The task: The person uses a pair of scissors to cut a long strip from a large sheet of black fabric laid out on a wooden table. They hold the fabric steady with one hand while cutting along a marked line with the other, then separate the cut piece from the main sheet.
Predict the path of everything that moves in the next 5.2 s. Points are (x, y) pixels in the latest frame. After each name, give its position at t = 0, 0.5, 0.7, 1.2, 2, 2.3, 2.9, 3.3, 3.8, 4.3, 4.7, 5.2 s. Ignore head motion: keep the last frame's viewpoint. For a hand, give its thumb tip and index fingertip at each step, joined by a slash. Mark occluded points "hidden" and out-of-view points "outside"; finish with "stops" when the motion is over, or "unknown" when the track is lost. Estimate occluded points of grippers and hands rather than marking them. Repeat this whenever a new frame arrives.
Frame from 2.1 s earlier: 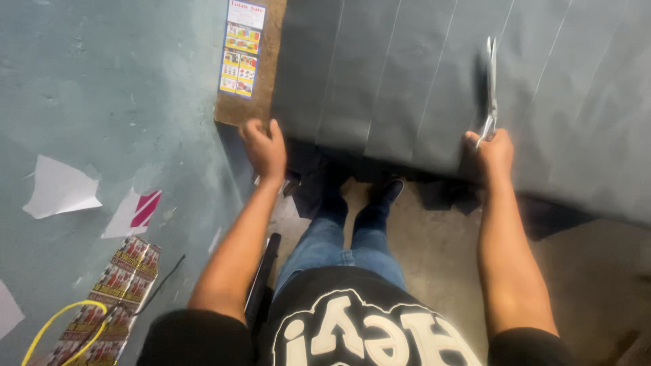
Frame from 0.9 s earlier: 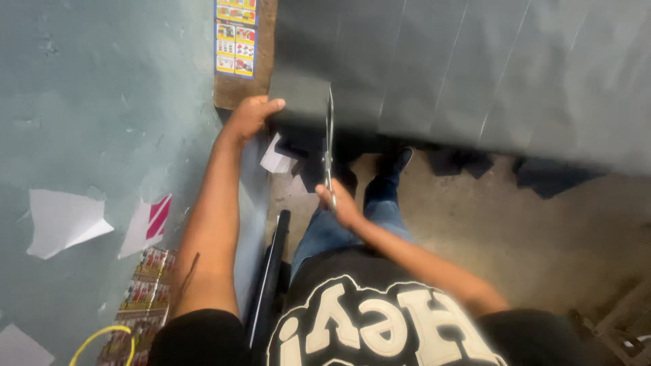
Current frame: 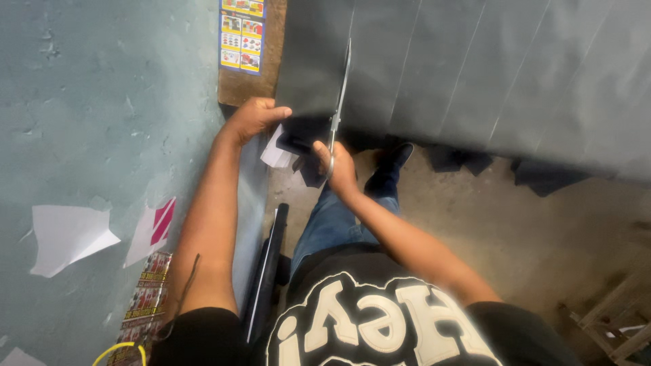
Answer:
large metal scissors: (337, 114) (339, 102) (341, 85) (342, 69) outside outside outside outside outside outside outside outside
black fabric strip: hidden hidden hidden hidden (309, 5) outside outside outside outside outside outside outside
large black fabric sheet: (463, 73) (465, 67) (466, 64) (467, 60) (507, 51) stops
left hand: (287, 114)/(277, 120) (287, 114)/(279, 120) (288, 115)/(278, 121) (288, 113)/(276, 120) (285, 112)/(277, 117) (282, 111)/(277, 117) (285, 111)/(261, 111) (286, 112)/(265, 114) (286, 113)/(270, 117) (287, 113)/(270, 117) (286, 116)/(270, 119) (287, 117)/(279, 123)
right hand: (314, 143)/(323, 159) (314, 130)/(323, 149) (316, 111)/(325, 132) (316, 97)/(327, 121) (331, 19)/(339, 52) outside/(342, 34) outside outside outside outside outside outside

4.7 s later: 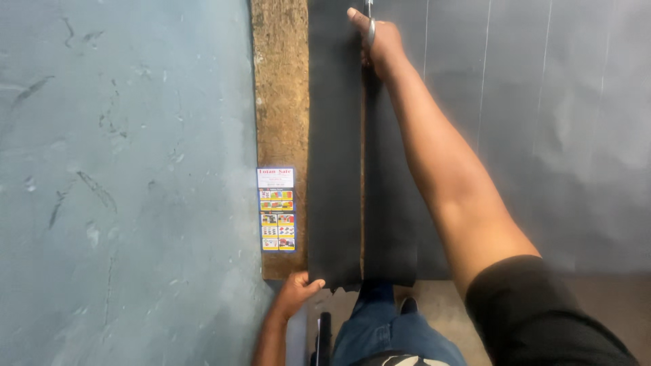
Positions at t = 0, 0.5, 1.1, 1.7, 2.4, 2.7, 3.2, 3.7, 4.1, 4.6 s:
large metal scissors: (370, 16) (372, 1) outside outside (469, 285) (479, 317) (435, 311) (422, 278) (420, 275) (422, 263)
black fabric strip: (336, 144) (335, 136) (334, 129) (331, 128) (341, 176) (361, 270) stops
large black fabric sheet: (507, 137) (507, 137) (507, 137) (507, 137) (507, 137) (507, 137) (550, 199) (564, 206) stops
left hand: (323, 281)/(310, 288) (324, 282)/(317, 289) (323, 282)/(314, 289) (320, 278)/(320, 283) (313, 259)/(304, 271) (322, 283)/(315, 284) (373, 277)/(363, 287) (382, 296)/(376, 300) stops
right hand: (348, 11)/(370, 38) outside/(364, 10) outside outside/(365, 3) (467, 323)/(472, 332) (474, 356)/(477, 364) (430, 351)/(433, 354) (403, 310)/(412, 319) (401, 307)/(411, 318) (404, 293)/(415, 305)

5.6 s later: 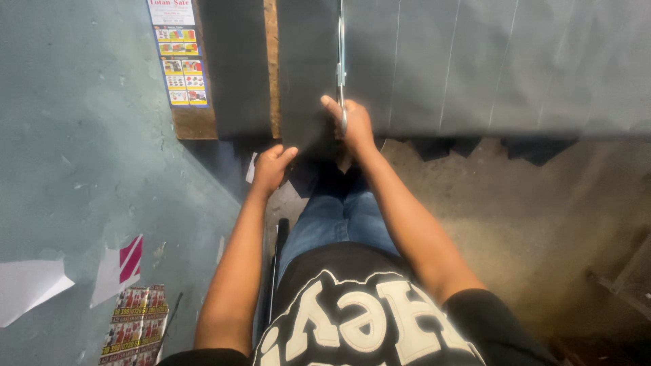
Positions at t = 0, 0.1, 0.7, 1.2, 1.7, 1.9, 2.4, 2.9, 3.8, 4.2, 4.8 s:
large metal scissors: (342, 71) (341, 66) (340, 20) outside outside outside outside outside outside outside outside
black fabric strip: (308, 77) (308, 76) (306, 70) (304, 60) (304, 50) (304, 47) (303, 23) outside outside outside outside
left hand: (296, 149)/(288, 162) (296, 149)/(288, 163) (294, 149)/(285, 164) (292, 148)/(290, 160) (291, 146)/(275, 160) (292, 147)/(273, 160) (292, 111)/(287, 127) (311, 36)/(301, 16) (308, 35)/(292, 10) (310, 41)/(294, 14) (308, 42)/(294, 15)
right hand: (322, 99)/(334, 119) (323, 93)/(334, 113) (319, 42)/(341, 67) outside/(342, 26) outside outside outside outside/(333, 5) outside outside outside

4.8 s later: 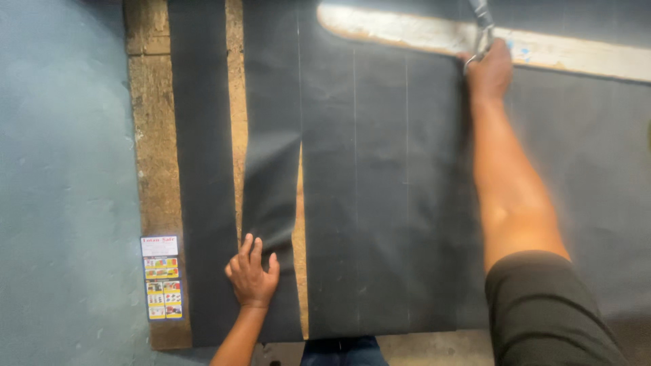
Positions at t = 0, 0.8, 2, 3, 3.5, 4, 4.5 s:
large metal scissors: (484, 22) (398, 280) (306, 171) (304, 150) (302, 130) (296, 111) (296, 85)
black fabric strip: (273, 163) (284, 232) (208, 320) (208, 280) (208, 257) (210, 239) (215, 216)
long pale wooden ruler: (493, 47) (522, 67) stops
right hand: (460, 52)/(489, 49) (386, 311)/(396, 315) (290, 193)/(300, 206) (289, 170)/(302, 189) (286, 151)/(299, 167) (278, 129)/(306, 145) (278, 99)/(301, 116)

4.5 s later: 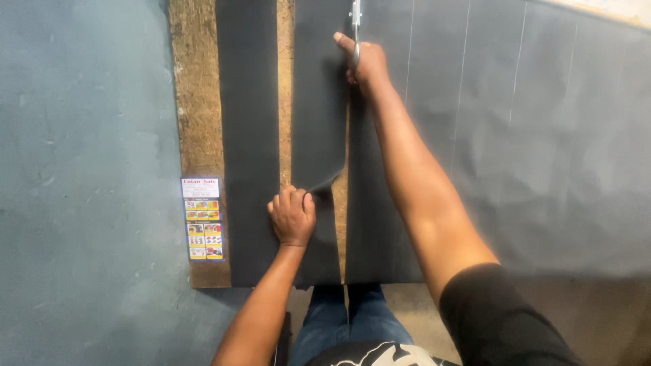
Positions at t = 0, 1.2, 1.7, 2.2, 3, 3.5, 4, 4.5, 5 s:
large metal scissors: (356, 20) (367, 70) (452, 280) (447, 281) (472, 299) (467, 296) (425, 339) (395, 294) (393, 286)
black fabric strip: (318, 136) (320, 118) (322, 153) (333, 232) (361, 298) stops
large black fabric sheet: (500, 140) (500, 140) (500, 140) (500, 140) (500, 140) (546, 210) (524, 236) (516, 260) (512, 257)
left hand: (309, 194)/(305, 196) (310, 193)/(304, 194) (310, 192)/(303, 193) (325, 263)/(316, 254) (370, 286)/(355, 281) (363, 276)/(346, 271) (352, 287)/(344, 289) (356, 303)/(341, 303) (351, 297)/(339, 297)
right hand: (335, 36)/(356, 57) (360, 119)/(361, 117) (441, 308)/(447, 311) (427, 307)/(436, 311) (464, 335)/(469, 331) (456, 326)/(468, 335) outside (379, 324)/(385, 330) (377, 316)/(384, 323)

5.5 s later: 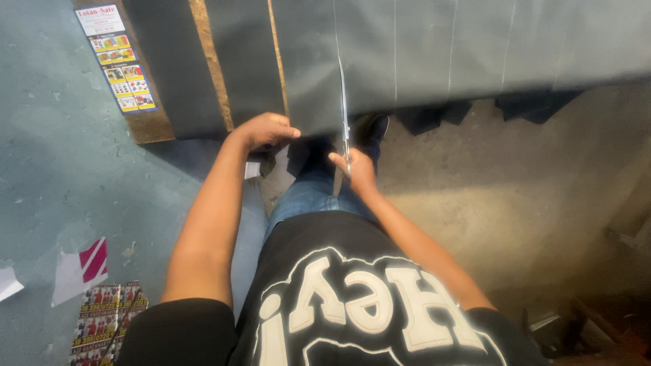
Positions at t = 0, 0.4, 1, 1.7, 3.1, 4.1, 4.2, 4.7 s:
large metal scissors: (346, 124) (345, 98) (343, 83) (341, 53) (341, 31) outside outside outside
large black fabric sheet: (463, 51) (465, 48) (467, 43) (467, 39) (474, 13) stops
left hand: (299, 136)/(286, 139) (299, 137)/(286, 140) (299, 136)/(286, 139) (299, 137)/(286, 140) (305, 34)/(294, 4) (303, 34)/(294, 12) stops
right hand: (330, 155)/(343, 166) (326, 126)/(341, 141) (323, 115)/(340, 130) (321, 86)/(337, 104) (324, 68)/(338, 81) (316, 18)/(334, 43) (316, 11)/(334, 35) outside/(330, 5)

